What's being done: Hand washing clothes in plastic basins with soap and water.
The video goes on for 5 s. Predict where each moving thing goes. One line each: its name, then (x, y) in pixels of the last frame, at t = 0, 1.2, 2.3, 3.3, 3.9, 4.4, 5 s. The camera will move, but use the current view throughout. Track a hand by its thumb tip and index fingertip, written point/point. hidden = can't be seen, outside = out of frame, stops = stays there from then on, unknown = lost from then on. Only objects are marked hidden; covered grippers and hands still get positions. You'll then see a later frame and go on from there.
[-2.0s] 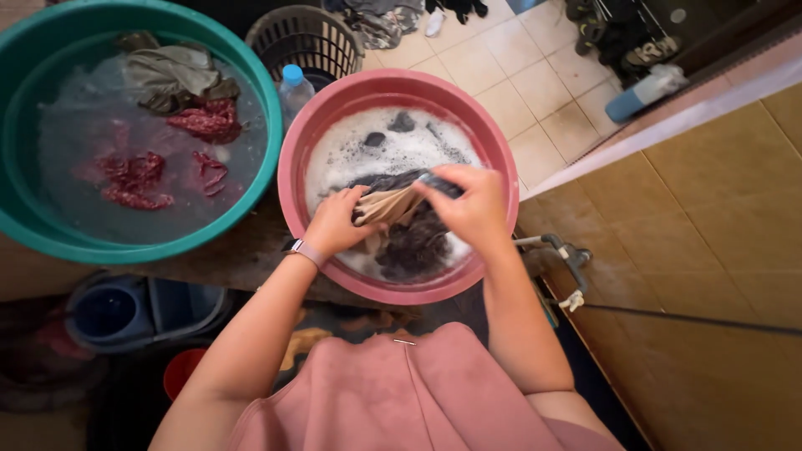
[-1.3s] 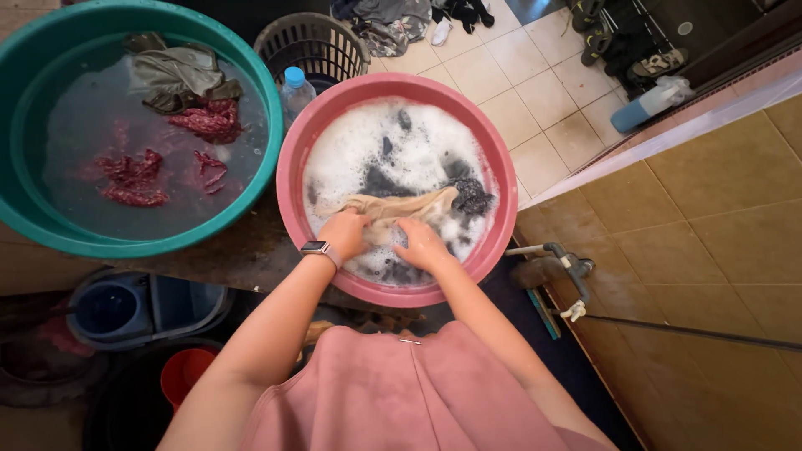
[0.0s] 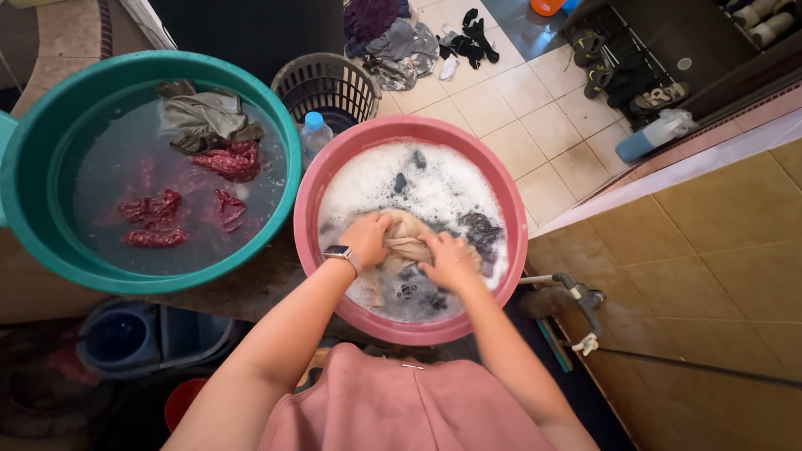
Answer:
beige shirt with black lettering: (403, 237) (443, 193) (417, 209) (401, 200) (408, 232) (410, 242) (428, 241)
left hand: (386, 248)/(389, 230) (405, 213)/(407, 208) (386, 217)/(377, 198) (356, 144)/(347, 136) (394, 247)/(390, 247) (361, 245)/(362, 227) (378, 235)/(379, 232)
right hand: (423, 258)/(426, 233) (473, 163)/(479, 157) (480, 188)/(479, 172) (503, 202)/(503, 193) (425, 260)/(425, 248) (439, 262)/(452, 258) (479, 249)/(465, 206)

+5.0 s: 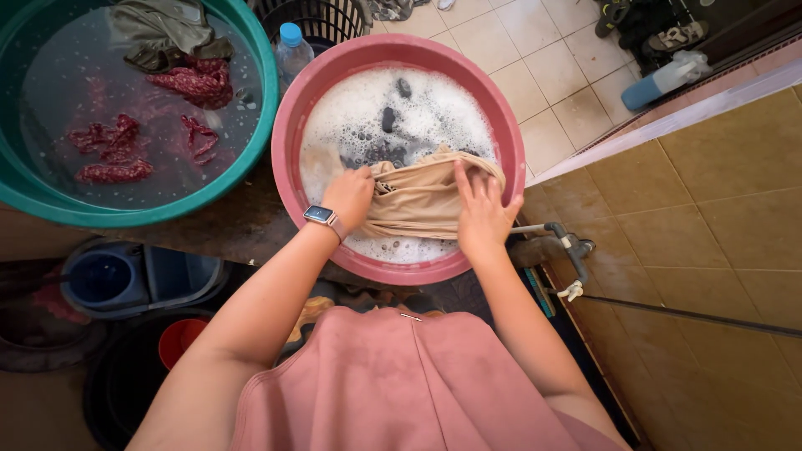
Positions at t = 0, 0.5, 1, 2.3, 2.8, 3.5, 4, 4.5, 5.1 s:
beige shirt with black lettering: (420, 198) (404, 180) (423, 192) (426, 158) (402, 194) (394, 214) (467, 126) (400, 187) (394, 213)
left hand: (366, 190)/(367, 186) (345, 137)/(348, 129) (364, 150)/(367, 128) (362, 166)/(372, 60) (373, 199)/(372, 167) (365, 230)/(363, 172) (402, 118)/outside (370, 221)/(365, 165) (363, 219)/(362, 202)
right hand: (473, 208)/(461, 161) (477, 194)/(477, 179) (513, 190)/(514, 169) (535, 114)/(531, 104) (439, 220)/(449, 183) (432, 212)/(429, 192) (597, 104)/(617, 68) (446, 209)/(439, 174) (418, 209)/(414, 189)

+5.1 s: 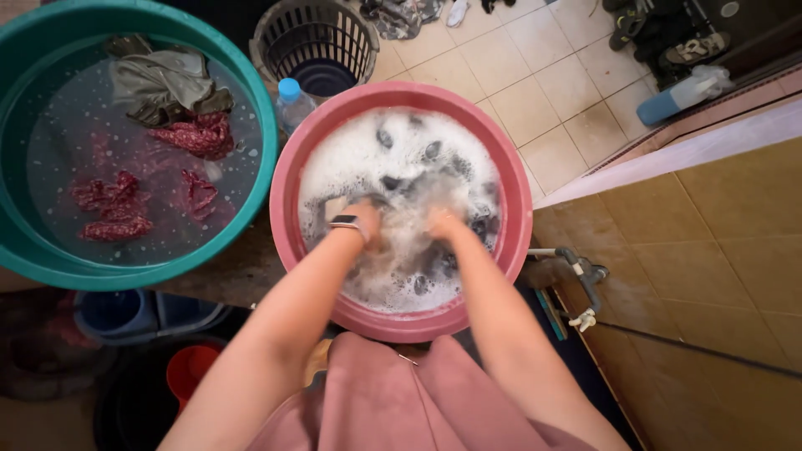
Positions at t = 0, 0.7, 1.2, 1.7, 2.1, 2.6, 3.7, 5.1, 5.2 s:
beige shirt with black lettering: (403, 232) (524, 124) (441, 201) (412, 219) (416, 246) (410, 250) (443, 215) (426, 225) (429, 227)
left hand: (373, 239)/(371, 222) (423, 150)/(456, 23) (403, 214)/(407, 115) (379, 249)/(381, 235) (382, 264)/(374, 205) (450, 203)/(442, 185) (395, 218)/(391, 207) (379, 232)/(370, 209) (386, 247)/(380, 217)

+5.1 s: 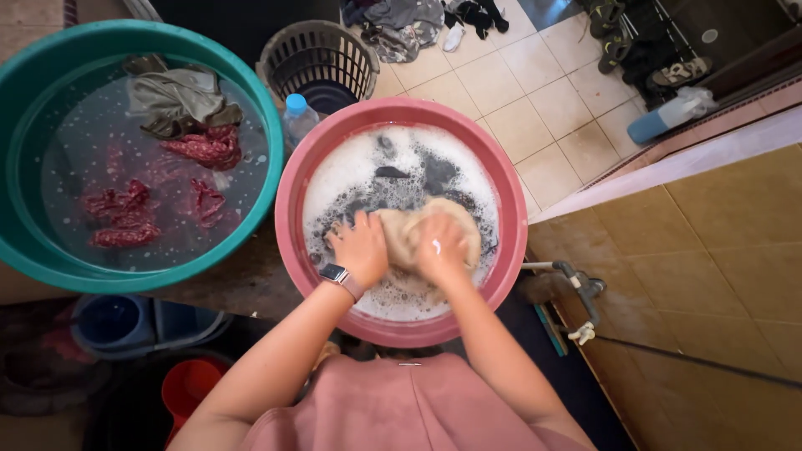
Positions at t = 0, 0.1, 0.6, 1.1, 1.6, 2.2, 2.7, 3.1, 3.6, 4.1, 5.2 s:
beige shirt with black lettering: (424, 236) (426, 238) (422, 264) (456, 226) (427, 238) (409, 260) (448, 220) (409, 230) (418, 248) (433, 243) (415, 233)
left hand: (378, 241)/(370, 220) (385, 257)/(379, 228) (416, 235)/(397, 226) (427, 238)/(420, 222) (364, 205)/(362, 184) (391, 233)/(389, 233) (380, 197)/(383, 168) (389, 240)/(393, 217) (384, 265)/(383, 216) (447, 246)/(460, 169) (410, 273)/(388, 189)
right hand: (412, 241)/(428, 218) (404, 250)/(412, 218) (412, 244)/(419, 228) (500, 193)/(490, 184) (495, 221)/(507, 198) (431, 260)/(434, 240) (531, 223)/(540, 182) (433, 250)/(417, 218) (450, 244)/(449, 221) (437, 262)/(491, 167) (441, 225)/(436, 212)

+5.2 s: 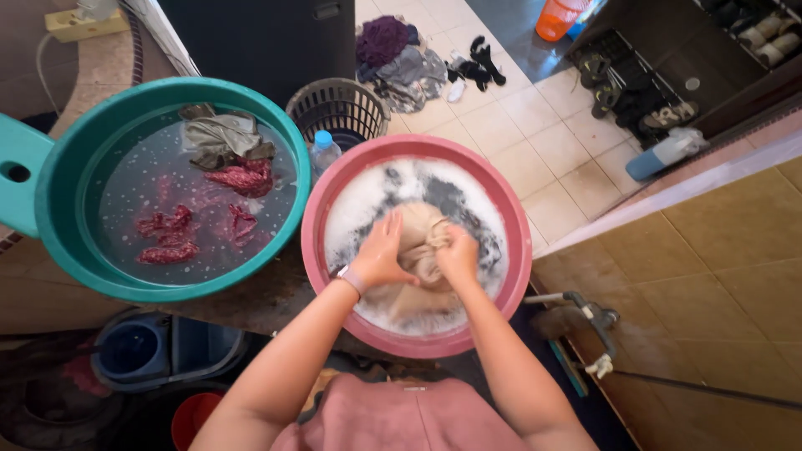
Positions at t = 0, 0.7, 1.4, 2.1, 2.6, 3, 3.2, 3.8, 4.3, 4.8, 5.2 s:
beige shirt with black lettering: (421, 248) (534, 188) (441, 190) (448, 219) (446, 216) (427, 198) (428, 187) (454, 215) (452, 229) (426, 247) (424, 260)
left hand: (418, 285)/(395, 208) (445, 226)/(452, 214) (418, 162)/(443, 154) (456, 269)/(446, 168) (463, 257)/(425, 158) (444, 191)/(420, 166) (433, 163)/(421, 156) (467, 240)/(450, 194) (472, 241)/(482, 218) (470, 292)/(469, 287) (454, 304)/(448, 303)
right hand: (445, 240)/(440, 229) (706, 110)/(741, 96) (413, 254)/(460, 212) (436, 208)/(467, 176) (460, 191)/(475, 182) (452, 249)/(464, 199) (415, 280)/(440, 225) (478, 201)/(452, 195) (471, 189)/(445, 180) (425, 234)/(422, 239) (410, 241)/(410, 249)

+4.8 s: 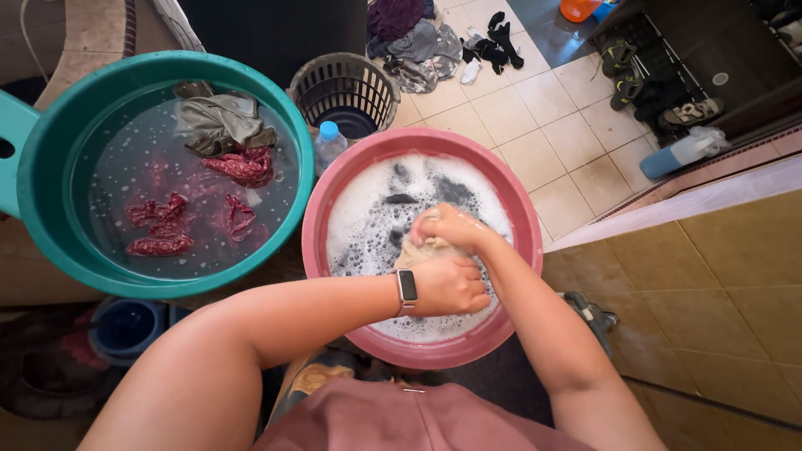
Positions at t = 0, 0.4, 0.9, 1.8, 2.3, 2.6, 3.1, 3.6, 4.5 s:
beige shirt with black lettering: (424, 251) (420, 261) (437, 197) (445, 231) (410, 240) (411, 235) (457, 216) (426, 189) (211, 169)
left hand: (467, 304)/(466, 299) (449, 310)/(443, 309) (423, 161)/(410, 145) (466, 302)/(466, 294) (438, 283)/(434, 281) (413, 286)/(417, 286) (456, 274)/(455, 276) (379, 132)/(401, 140) (162, 133)/(142, 119)
right hand: (423, 235)/(420, 240) (407, 239)/(406, 248) (491, 230)/(458, 204) (425, 208)/(420, 217) (388, 214)/(397, 220) (391, 210)/(404, 222) (459, 183)/(448, 183) (489, 201)/(468, 155) (243, 161)/(251, 161)

